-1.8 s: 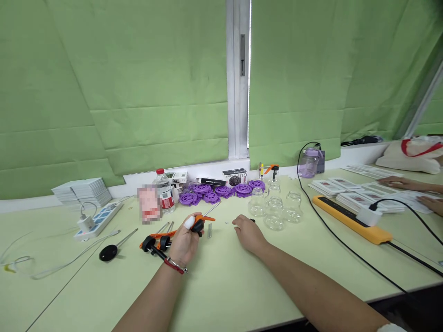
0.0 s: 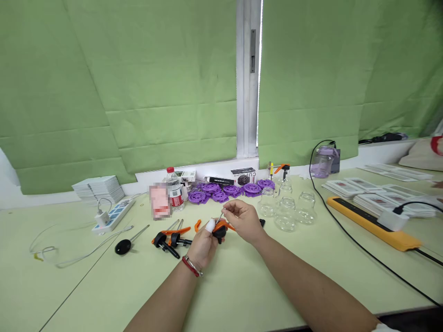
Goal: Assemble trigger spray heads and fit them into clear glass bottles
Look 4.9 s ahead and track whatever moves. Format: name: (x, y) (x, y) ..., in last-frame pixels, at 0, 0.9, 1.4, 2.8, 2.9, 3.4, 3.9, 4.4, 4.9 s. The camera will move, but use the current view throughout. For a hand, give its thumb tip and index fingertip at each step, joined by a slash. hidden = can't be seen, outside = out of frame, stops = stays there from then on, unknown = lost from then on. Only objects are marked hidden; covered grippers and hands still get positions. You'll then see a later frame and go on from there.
black spray head with orange trigger: (219, 231) (220, 234) (227, 248) (211, 228) stops
black L-shaped nozzle: (262, 223) (262, 223) (262, 223) (241, 223) (235, 233) (230, 231) stops
left hand: (214, 218)/(223, 219) (217, 219)/(223, 223) (237, 247)/(235, 240) (216, 220)/(217, 222) (215, 219)/(217, 221) (218, 220)/(219, 221) (224, 232)/(217, 221) (226, 234)/(218, 224) (228, 234)/(220, 226)
right hand: (224, 211)/(223, 210) (220, 243)/(214, 231) (228, 246)/(220, 250) (247, 226)/(246, 226) (239, 235)/(238, 235) (234, 234)/(231, 235) (234, 234)/(229, 235) (234, 234)/(225, 230) (234, 234)/(226, 231)

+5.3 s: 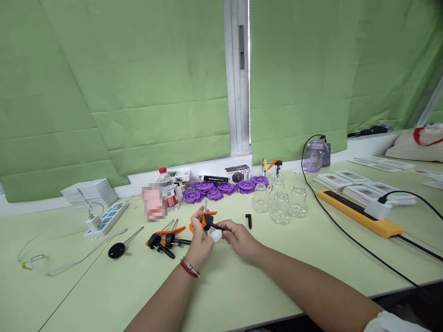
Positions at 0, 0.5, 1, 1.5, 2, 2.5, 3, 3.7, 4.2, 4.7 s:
black spray head with orange trigger: (208, 221) (213, 217) (215, 218) (205, 222) (212, 241) (212, 244) stops
black L-shaped nozzle: (222, 230) (227, 240) (228, 246) (210, 232) (208, 232) (208, 234) stops
left hand: (220, 231)/(206, 214) (228, 247)/(214, 206) (230, 253)/(215, 208) (217, 237)/(204, 205) (208, 224)/(216, 224) (210, 225)/(216, 229) (210, 226)/(217, 229) (213, 224)/(220, 230) stops
right hand: (223, 232)/(215, 228) (222, 233)/(219, 230) (223, 234)/(220, 232) (235, 215)/(232, 215) (234, 220)/(233, 224) (238, 222)/(235, 220) (236, 222)/(234, 222) (214, 232)/(212, 232) (212, 240)/(214, 236) (212, 242)/(215, 234)

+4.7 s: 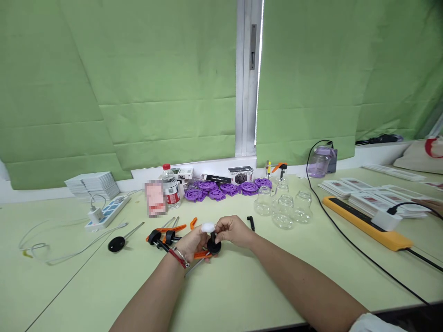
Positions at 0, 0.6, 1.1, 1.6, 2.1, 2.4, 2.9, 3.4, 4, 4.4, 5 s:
black spray head with orange trigger: (214, 245) (215, 246) (214, 245) (214, 245) (213, 246) (214, 246) (214, 244) (213, 219) (211, 228) (205, 222) (145, 244)
black L-shaped nozzle: (212, 236) (212, 235) (211, 234) (211, 235) (211, 234) (211, 234) (211, 234) (215, 242) (205, 261) (214, 238) (159, 252)
left hand: (215, 226)/(222, 233) (214, 225)/(222, 233) (214, 224)/(222, 232) (214, 222)/(222, 231) (213, 222)/(221, 231) (214, 224)/(222, 233) (210, 220)/(223, 235) (216, 221)/(218, 210) (211, 222)/(212, 216) (212, 224)/(210, 218) (148, 235)/(146, 234)
right hand: (214, 243)/(217, 234) (216, 243)/(218, 234) (215, 243)/(215, 233) (215, 244)/(217, 234) (213, 239)/(216, 235) (213, 237)/(215, 235) (214, 234)/(215, 234) (217, 231)/(221, 241) (208, 246)/(214, 245) (213, 245)/(211, 244) (212, 265)/(213, 266)

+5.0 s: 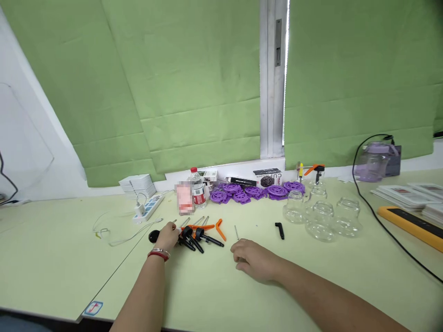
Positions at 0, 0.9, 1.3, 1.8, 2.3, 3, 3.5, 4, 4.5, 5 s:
black pump body with metal tube: (154, 236) (150, 222) (224, 221) (232, 225) (237, 228) (239, 234) (223, 221) (226, 220) (238, 227) (249, 236)
orange trigger lever: (219, 228) (222, 227) (265, 211) (260, 216) (251, 223) (246, 229) (229, 213) (231, 213) (239, 220) (248, 230)
thin metal spring: (236, 232) (236, 232) (236, 232) (236, 232) (236, 232) (236, 232) (236, 232) (238, 232) (242, 218) hidden
left hand: (180, 230)/(178, 229) (159, 223)/(155, 223) (231, 226)/(225, 223) (237, 229)/(235, 222) (247, 234)/(242, 222) (235, 220)/(244, 224) (219, 212)/(224, 213) (220, 212)/(225, 214) (233, 218)/(240, 218) (244, 225)/(248, 230)
right hand: (238, 266)/(239, 268) (232, 235)/(230, 235) (270, 217)/(270, 221) (264, 223)/(261, 225) (258, 231)/(255, 232) (253, 238)/(247, 233) (251, 248)/(247, 253) (239, 250)/(239, 253) (247, 217)/(243, 216) (243, 222)/(240, 222)

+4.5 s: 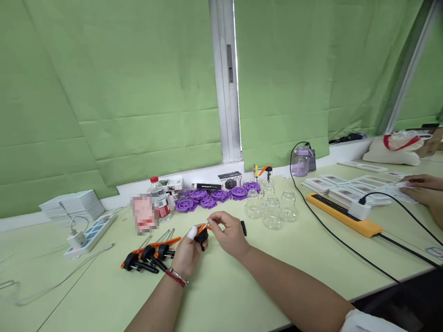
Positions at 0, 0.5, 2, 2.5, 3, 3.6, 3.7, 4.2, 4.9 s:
black pump body with metal tube: (201, 236) (211, 243) (197, 236) (198, 235) (195, 233) (196, 233) (196, 231) (197, 222) (203, 224)
orange trigger lever: (203, 228) (210, 237) (202, 223) (201, 221) (201, 221) (202, 222) (201, 224) (199, 232) (198, 237)
black L-shaped nozzle: (244, 227) (244, 227) (227, 229) (213, 239) (213, 239) (212, 239) (211, 242) (215, 246) (216, 250)
left hand: (199, 227)/(206, 226) (210, 232)/(214, 236) (201, 227)/(202, 229) (201, 227)/(202, 227) (206, 239)/(202, 229) (207, 239)/(202, 230) (205, 237)/(199, 226) (216, 249)/(195, 211) (220, 255)/(202, 213)
right hand: (212, 223)/(208, 223) (209, 229)/(206, 230) (232, 232)/(232, 232) (217, 241)/(217, 243) (217, 241)/(216, 244) (216, 243)/(209, 240) (214, 246)/(205, 243) (208, 240)/(204, 236) (211, 239)/(207, 233)

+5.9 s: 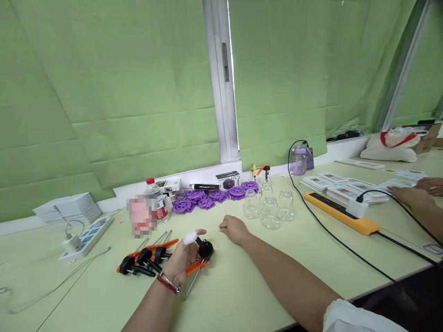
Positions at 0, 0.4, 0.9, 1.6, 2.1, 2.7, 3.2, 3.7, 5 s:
left hand: (197, 232)/(207, 231) (202, 235)/(209, 237) (203, 233)/(213, 244) (203, 233)/(212, 247) (205, 235)/(212, 251) (205, 233)/(212, 248) (204, 231)/(212, 247) stops
right hand: (221, 230)/(222, 235) (222, 229)/(220, 230) (206, 243)/(205, 242) (206, 248)/(207, 244) (207, 250)/(208, 244) (207, 250)/(208, 243) (207, 247)/(207, 245) (206, 249)/(205, 241) (206, 246)/(207, 244)

